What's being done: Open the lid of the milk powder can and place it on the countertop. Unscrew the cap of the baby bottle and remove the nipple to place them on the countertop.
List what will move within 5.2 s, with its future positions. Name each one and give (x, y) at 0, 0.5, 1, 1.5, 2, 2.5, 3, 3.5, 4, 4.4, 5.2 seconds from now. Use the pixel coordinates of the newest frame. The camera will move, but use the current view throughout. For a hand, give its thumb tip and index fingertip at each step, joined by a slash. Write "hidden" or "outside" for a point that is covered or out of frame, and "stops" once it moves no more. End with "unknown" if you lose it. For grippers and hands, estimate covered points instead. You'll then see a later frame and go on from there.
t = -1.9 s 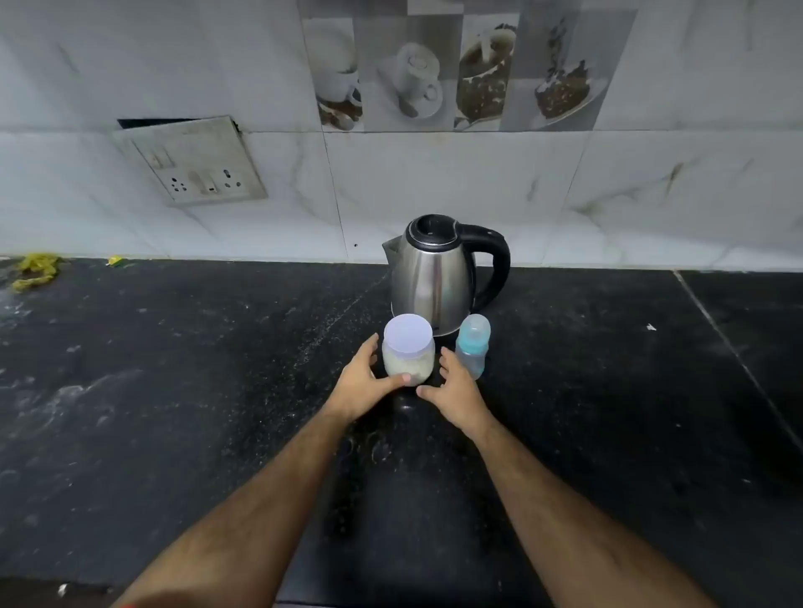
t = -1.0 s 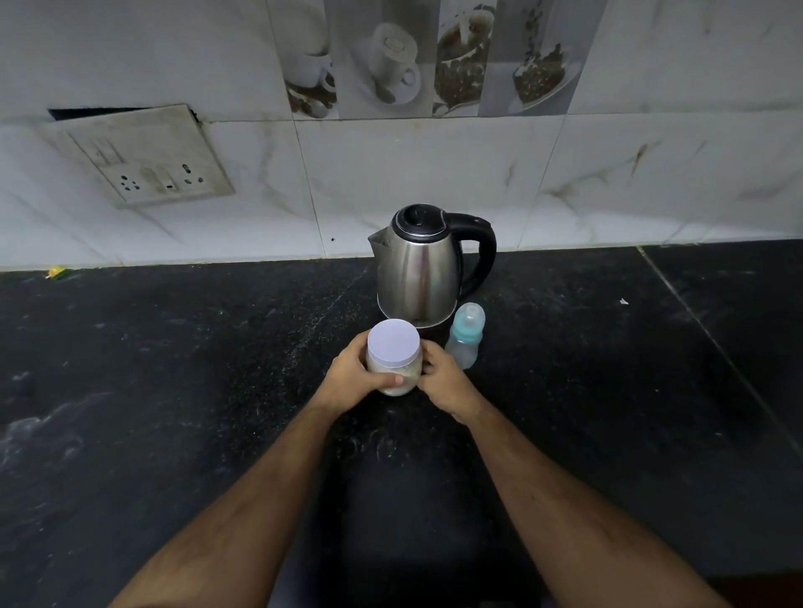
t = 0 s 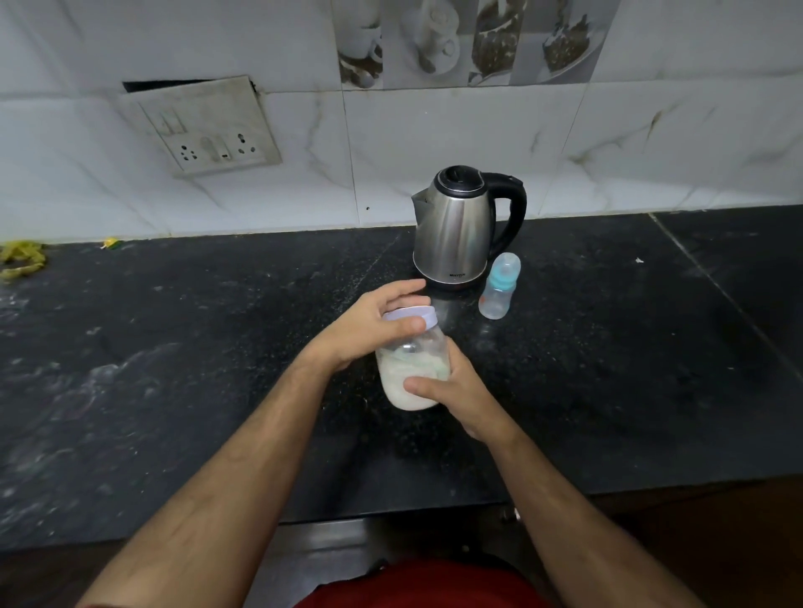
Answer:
clear milk powder jar: (413, 366) (421, 334) (419, 320) (422, 327) (429, 331) (425, 329) (421, 332) (429, 319) (432, 316) (435, 319) (396, 335)
lavender jar lid: (410, 316) (424, 282) (415, 266) (416, 283) (425, 287) (422, 285) (417, 287) (378, 281) (345, 329) (339, 332) (337, 332)
left hand: (428, 326)/(423, 287) (448, 285)/(439, 252) (446, 267)/(414, 240) (407, 297)/(392, 255) (424, 300)/(404, 257) (430, 302)/(401, 254) (440, 305)/(424, 262) (365, 255)/(383, 271) (346, 333)/(331, 328) (341, 337)/(315, 331) (374, 356)/(376, 325)
right hand: (402, 384)/(411, 340) (403, 359)/(418, 312) (390, 343)/(424, 287) (402, 351)/(430, 298) (408, 352)/(440, 301) (406, 351)/(435, 300) (402, 354)/(430, 302) (414, 348)/(442, 299) (415, 343)/(440, 298) (419, 348)/(443, 302) (382, 369)/(401, 323)

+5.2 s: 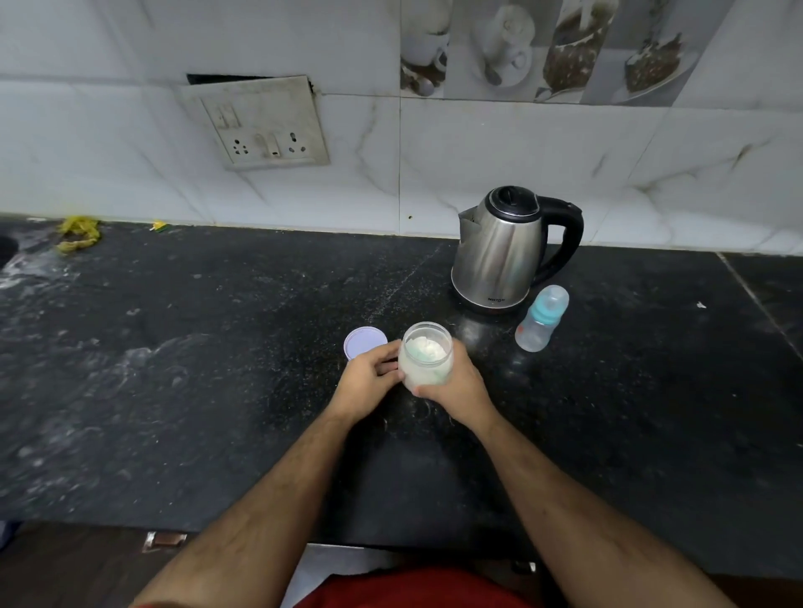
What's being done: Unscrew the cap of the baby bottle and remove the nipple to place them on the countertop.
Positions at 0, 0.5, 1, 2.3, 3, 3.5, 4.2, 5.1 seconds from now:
clear baby bottle: (534, 333) (534, 333) (534, 333) (535, 335) (558, 389) (568, 406) (623, 413) (631, 404)
clear dome bottle cap: (552, 298) (552, 298) (552, 298) (547, 301) (563, 337) (574, 351) (561, 339) (556, 348)
bottle nipple with teal ring: (545, 313) (545, 313) (545, 313) (544, 315) (563, 356) (575, 373) (639, 377) (645, 369)
left hand: (400, 378)/(406, 345) (394, 368)/(397, 333) (443, 406)/(447, 396) (533, 339)/(530, 311) (559, 351)/(553, 331) (577, 356)/(575, 349) (568, 353)/(553, 326) (567, 352)/(541, 318)
right hand: (407, 395)/(432, 347) (401, 378)/(441, 327) (462, 395)/(480, 370) (534, 338)/(538, 324) (545, 391)/(551, 366) (552, 407)/(562, 384) (608, 409)/(630, 391) (616, 401)/(639, 383)

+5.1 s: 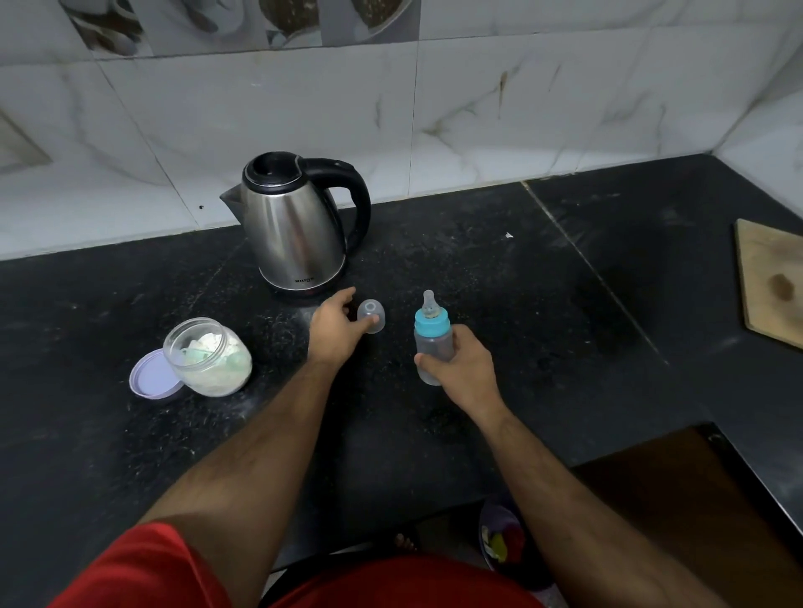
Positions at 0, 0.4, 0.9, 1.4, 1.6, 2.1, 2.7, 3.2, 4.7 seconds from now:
clear baby bottle: (434, 353) (399, 356) (356, 368) (361, 349) (357, 345) (360, 341) (356, 347) (357, 349) (395, 352)
bottle nipple with teal ring: (432, 318) (396, 315) (330, 315) (328, 314) (340, 314) (343, 304) (339, 310) (338, 313) (322, 339)
left hand: (376, 318)/(350, 289) (382, 304)/(386, 292) (359, 321)/(369, 321) (364, 311)/(371, 316) (355, 299)/(365, 302) (353, 306)/(351, 298) (330, 328)/(333, 297) (328, 324)/(341, 305) (337, 353)/(312, 308)
right hand: (416, 356)/(439, 331) (383, 361)/(388, 332) (333, 376)/(331, 369) (340, 361)/(366, 341) (337, 366)/(358, 343) (339, 356)/(373, 331) (330, 365)/(357, 341) (330, 369)/(353, 344) (378, 371)/(396, 345)

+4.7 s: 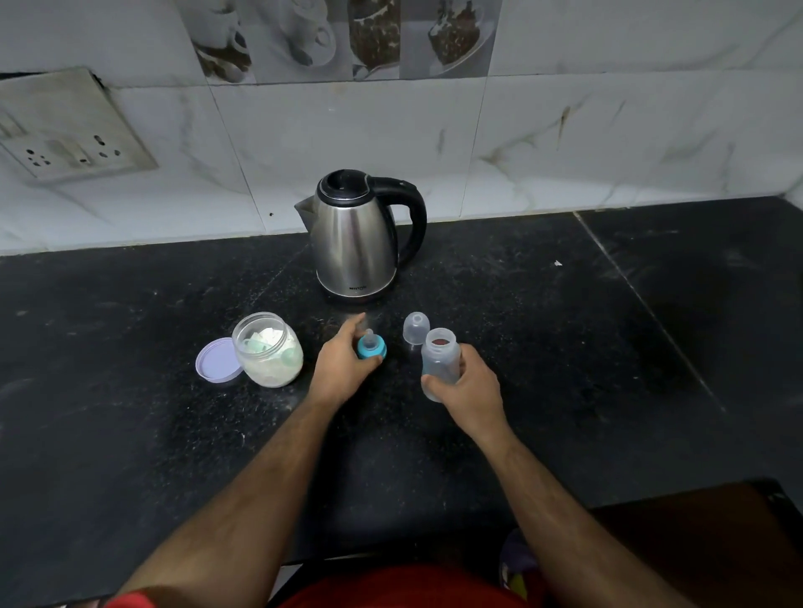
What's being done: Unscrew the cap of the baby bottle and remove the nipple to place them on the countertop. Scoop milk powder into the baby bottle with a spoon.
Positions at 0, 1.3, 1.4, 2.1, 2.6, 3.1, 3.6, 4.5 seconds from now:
clear milk powder jar: (269, 351) (269, 351) (269, 351) (269, 351) (269, 351) (268, 346) (261, 369) (266, 367)
clear baby bottle: (440, 364) (418, 372) (405, 375) (335, 381) (331, 388) stops
small pale green scoop: (257, 345) (257, 345) (257, 345) hidden hidden hidden hidden (268, 369)
left hand: (383, 359)/(364, 314) (395, 375)/(401, 362) (385, 384)/(393, 370) (320, 401)/(324, 378) (265, 401)/(251, 383) (286, 376)/(251, 334) (262, 401)/(260, 336) (261, 407)/(266, 337)
right hand: (423, 380)/(442, 357) (400, 395)/(416, 365) (389, 400)/(402, 368) (327, 408)/(335, 376) (361, 366)/(362, 345) (293, 331)/(289, 328) (265, 362)/(249, 361) (280, 351)/(278, 349)

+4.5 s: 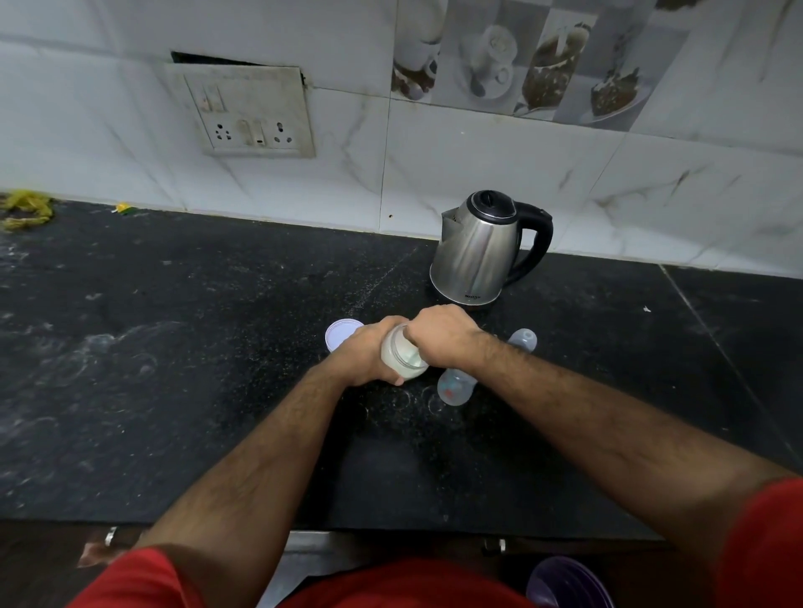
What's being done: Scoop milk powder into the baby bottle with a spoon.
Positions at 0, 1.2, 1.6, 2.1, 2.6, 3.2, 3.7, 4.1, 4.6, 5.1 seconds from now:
small pale green scoop: (410, 353) (410, 342) (418, 346) (418, 345) (449, 329) (482, 358) (479, 363) (480, 366) (480, 363) (458, 319)
left hand: (400, 387)/(406, 325) (404, 383)/(396, 326) (407, 383)/(398, 325) (405, 383)/(397, 326) (412, 381)/(374, 321) (454, 388)/(443, 363) (472, 390)/(457, 354) (472, 388)/(460, 357) (471, 387)/(456, 358) (410, 382)/(403, 382)
right hand: (426, 340)/(420, 337) (437, 340)/(434, 341) (442, 345)/(442, 348) (445, 346)/(443, 349) (481, 340)/(476, 341) (514, 362)/(508, 364) (500, 369)/(495, 363) (500, 379)/(498, 371) (501, 376)/(497, 367) (487, 324)/(482, 324)

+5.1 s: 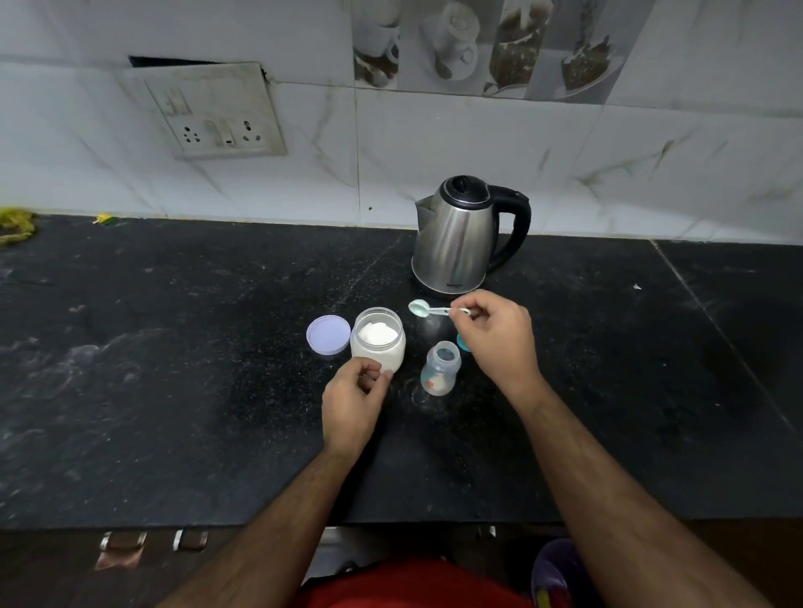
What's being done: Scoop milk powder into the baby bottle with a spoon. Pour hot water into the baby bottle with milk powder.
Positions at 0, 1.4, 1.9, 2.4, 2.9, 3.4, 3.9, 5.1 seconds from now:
clear milk powder jar: (378, 341) (364, 333) stops
clear baby bottle: (440, 369) (440, 369) (440, 369) (440, 369) (441, 349) (435, 339) stops
small pale green scoop: (429, 310) (375, 323) stops
steel electric kettle: (455, 236) (455, 236) (455, 236) (455, 236) (455, 236) (455, 236) (456, 234) (517, 228)
left hand: (387, 376)/(380, 376) (362, 352)/(337, 322) (390, 391)/(390, 383) (447, 395)/(414, 353) (463, 363)/(439, 335) (457, 350)/(436, 327) (457, 351)/(439, 329) (456, 354)/(440, 333)
right hand: (457, 313)/(452, 313) (395, 325)/(383, 325) (476, 326)/(488, 351) (486, 374)/(495, 375) (516, 274)/(526, 266) (516, 240)/(521, 216) (503, 228)/(503, 226) (585, 215)/(592, 216)

